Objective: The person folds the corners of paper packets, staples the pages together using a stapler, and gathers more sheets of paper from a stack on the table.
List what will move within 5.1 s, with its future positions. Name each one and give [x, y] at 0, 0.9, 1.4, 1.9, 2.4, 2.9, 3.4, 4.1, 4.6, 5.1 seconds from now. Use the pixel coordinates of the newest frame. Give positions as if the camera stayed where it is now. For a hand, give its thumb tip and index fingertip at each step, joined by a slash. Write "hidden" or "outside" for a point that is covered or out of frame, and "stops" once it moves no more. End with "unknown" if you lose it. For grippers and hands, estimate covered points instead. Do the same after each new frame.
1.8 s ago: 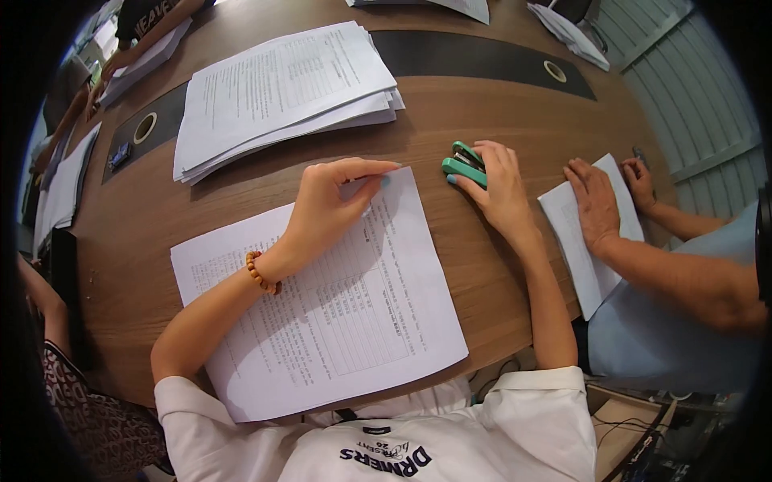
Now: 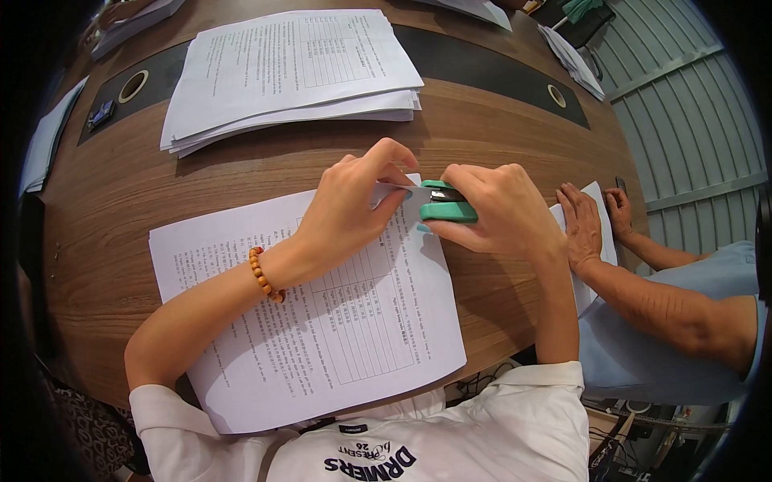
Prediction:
green stapler: [448, 202] [490, 179] [493, 176] [492, 176] [493, 176] [488, 172] [483, 172] hidden hidden [541, 189]
printed paper packet: hidden [330, 306] [284, 142] [325, 32] [323, 45] [327, 40] outside [577, 112] [618, 198] [574, 184]
right hand: [429, 222]/[465, 201] [466, 201]/[475, 176] [487, 175]/[479, 168] [488, 175]/[482, 169] [489, 176]/[483, 170] [482, 180]/[478, 166] [480, 177]/[478, 167] [598, 170]/[556, 139] [623, 183]/[625, 159] [491, 222]/[497, 184]

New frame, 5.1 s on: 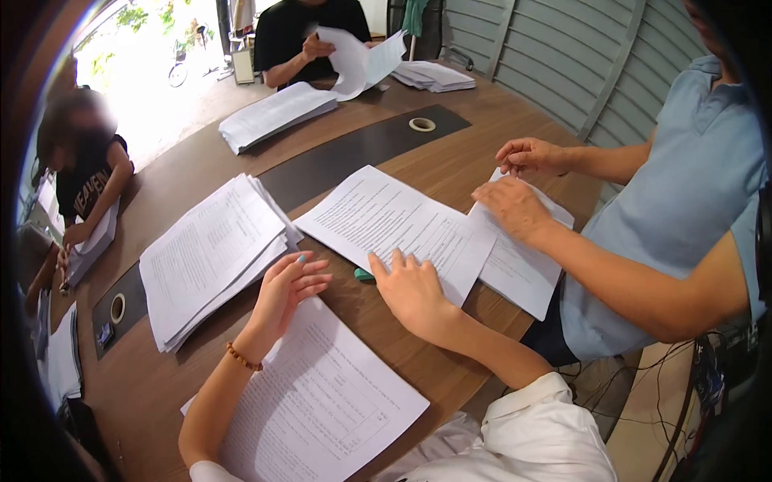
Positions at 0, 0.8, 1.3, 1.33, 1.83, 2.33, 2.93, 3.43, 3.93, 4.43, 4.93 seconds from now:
printed paper packet: [398, 229] [427, 200] stops
left hand: [298, 259]/[311, 254] [351, 434]/[353, 388] stops
right hand: [392, 288]/[376, 258] [330, 435]/[320, 432] stops

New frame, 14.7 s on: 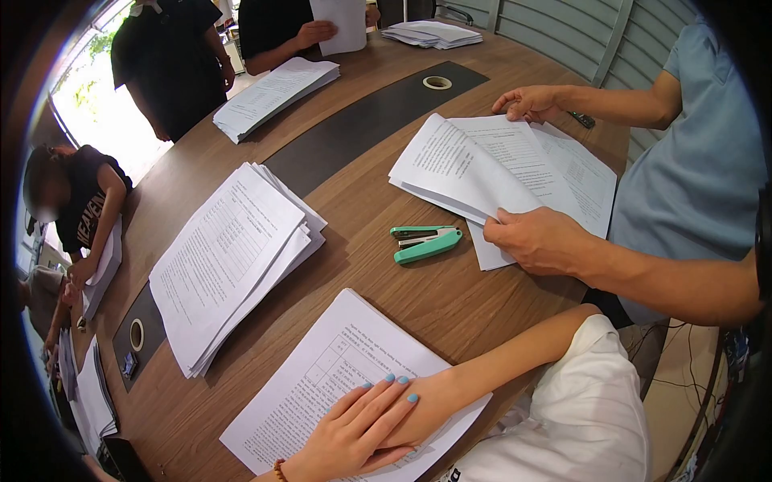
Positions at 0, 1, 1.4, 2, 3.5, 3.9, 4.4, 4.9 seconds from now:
right hand: [386, 447]/[376, 439] [386, 446]/[377, 440] [387, 447]/[378, 440] [386, 448]/[377, 442] [382, 451]/[369, 441] [388, 453]/[380, 440] [389, 449]/[372, 441] [394, 270]/[384, 254]

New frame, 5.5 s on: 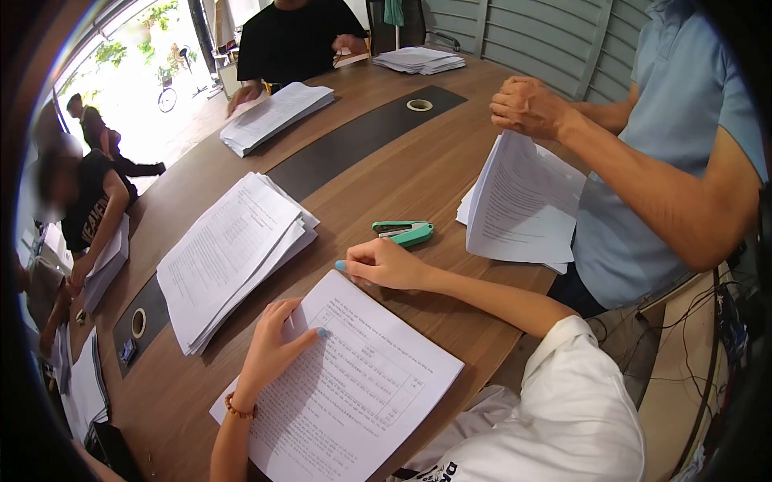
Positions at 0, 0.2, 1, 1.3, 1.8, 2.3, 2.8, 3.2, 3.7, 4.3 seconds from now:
left hand: [319, 335]/[302, 300] [316, 336]/[302, 299] [315, 341]/[295, 291] [201, 419]/[263, 346] unknown
right hand: [342, 268]/[358, 276] [341, 268]/[352, 277] [343, 271]/[352, 276] [344, 271]/[355, 278] [342, 268]/[355, 278] [341, 269]/[355, 279] [342, 270]/[353, 278] [342, 271]/[354, 278] [372, 285]/[378, 279] [481, 320]/[483, 317]

